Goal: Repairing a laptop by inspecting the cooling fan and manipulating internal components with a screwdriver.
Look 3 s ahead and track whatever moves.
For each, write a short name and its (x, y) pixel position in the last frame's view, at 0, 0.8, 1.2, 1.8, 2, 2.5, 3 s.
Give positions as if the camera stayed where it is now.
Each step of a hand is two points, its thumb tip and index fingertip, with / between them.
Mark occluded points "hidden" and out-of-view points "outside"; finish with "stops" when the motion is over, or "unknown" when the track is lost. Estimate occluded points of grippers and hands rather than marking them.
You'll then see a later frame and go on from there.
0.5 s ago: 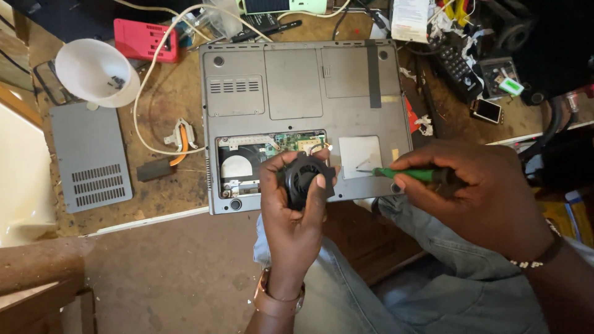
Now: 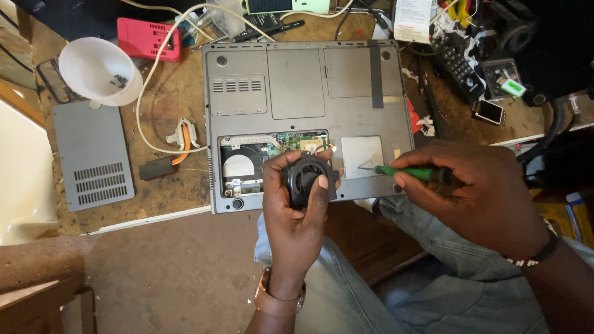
green-handled screwdriver: (410, 173) (429, 174) (427, 174) (425, 176) (423, 177) (419, 178) (425, 180)
left hand: (323, 179)/(302, 160) (346, 190)/(347, 170) (349, 187)/(348, 181) (349, 187)/(348, 184) (348, 186)/(347, 183) (347, 187)/(345, 189) (351, 189)/(344, 167)
right hand: (397, 180)/(395, 167) (435, 174)/(419, 166) (432, 175)/(416, 165) (429, 177)/(414, 168) (424, 180)/(414, 169) (421, 181)/(409, 171) (428, 184)/(413, 171)

